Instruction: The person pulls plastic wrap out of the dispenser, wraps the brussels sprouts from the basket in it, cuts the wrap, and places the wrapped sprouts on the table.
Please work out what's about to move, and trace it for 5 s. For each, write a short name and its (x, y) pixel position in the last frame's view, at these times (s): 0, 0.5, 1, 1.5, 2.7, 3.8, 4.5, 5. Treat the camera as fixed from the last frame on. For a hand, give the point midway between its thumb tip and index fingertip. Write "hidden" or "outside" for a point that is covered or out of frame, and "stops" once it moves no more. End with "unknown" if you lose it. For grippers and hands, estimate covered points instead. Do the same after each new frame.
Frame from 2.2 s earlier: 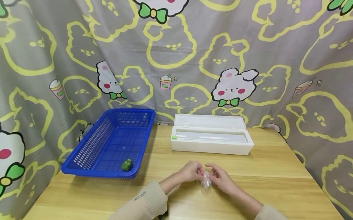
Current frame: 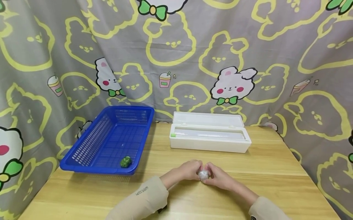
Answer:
right hand: (205, 179) (205, 180) (205, 175) (202, 176) (204, 173) (205, 171) (203, 179) (202, 178)

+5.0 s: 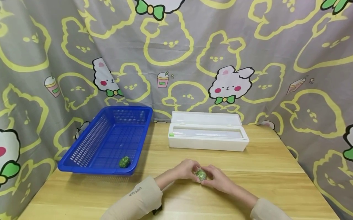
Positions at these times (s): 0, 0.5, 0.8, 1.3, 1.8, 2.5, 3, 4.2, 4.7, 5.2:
plastic-wrapped brussels sprout: (201, 175) (202, 175) (202, 175) (202, 176) (203, 176) (240, 168) (248, 161) stops
left hand: (201, 177) (201, 179) (202, 176) (197, 173) (189, 165) (184, 164) (180, 157) (180, 133) stops
right hand: (201, 177) (201, 181) (201, 179) (200, 177) (201, 179) (239, 170) (247, 162) (245, 138) (241, 135) (240, 133)

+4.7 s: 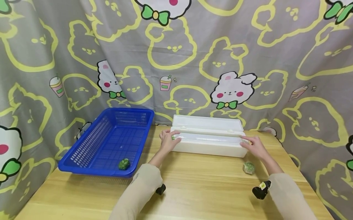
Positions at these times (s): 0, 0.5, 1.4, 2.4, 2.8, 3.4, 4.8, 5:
clear plastic wrap sheet: (210, 139) (209, 139) (209, 135) (211, 131) (212, 130) (215, 127) (220, 123) (220, 123)
left hand: (181, 136) (181, 137) (179, 130) (180, 121) (180, 117) (181, 113) (183, 105) (183, 105)
right hand: (243, 140) (241, 138) (244, 133) (250, 126) (254, 122) (261, 117) (279, 108) (281, 108)

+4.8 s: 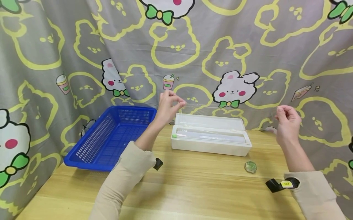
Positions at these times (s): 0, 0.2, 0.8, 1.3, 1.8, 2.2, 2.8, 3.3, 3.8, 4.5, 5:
clear plastic wrap sheet: (222, 121) (222, 121) (223, 122) (225, 125) (223, 131) (224, 142) (221, 157) (219, 164) (217, 168) (215, 171) (215, 173)
left hand: (186, 103) (186, 103) (187, 105) (188, 110) (184, 127) (183, 145) (182, 168) (182, 179) (181, 185) (178, 188) (180, 192)
right hand: (281, 107) (283, 107) (290, 110) (293, 114) (292, 132) (293, 147) (289, 172) (284, 188) (275, 198) (263, 205) (256, 203)

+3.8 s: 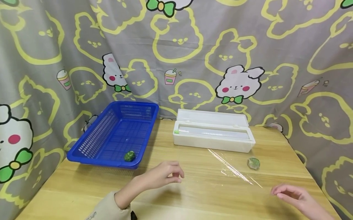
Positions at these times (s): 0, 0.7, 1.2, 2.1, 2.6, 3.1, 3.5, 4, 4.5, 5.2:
clear plastic wrap sheet: (220, 166) (217, 168) (217, 170) (216, 171) stops
left hand: (183, 182) (179, 185) (182, 189) (182, 187) (178, 182) (175, 182) (175, 177) (170, 165) (151, 146) (132, 149)
right hand: (279, 196) (266, 202) (259, 201) (255, 198) (254, 194) stops

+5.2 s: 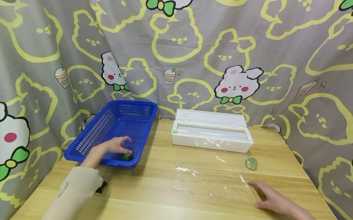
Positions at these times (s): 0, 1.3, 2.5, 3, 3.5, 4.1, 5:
dark green brussels sprout: (127, 156) (129, 151) (177, 152) (201, 170) (212, 177) (211, 179) (208, 177)
left hand: (131, 148) (130, 155) (181, 156) (206, 175) (216, 184) (214, 184) (197, 180)

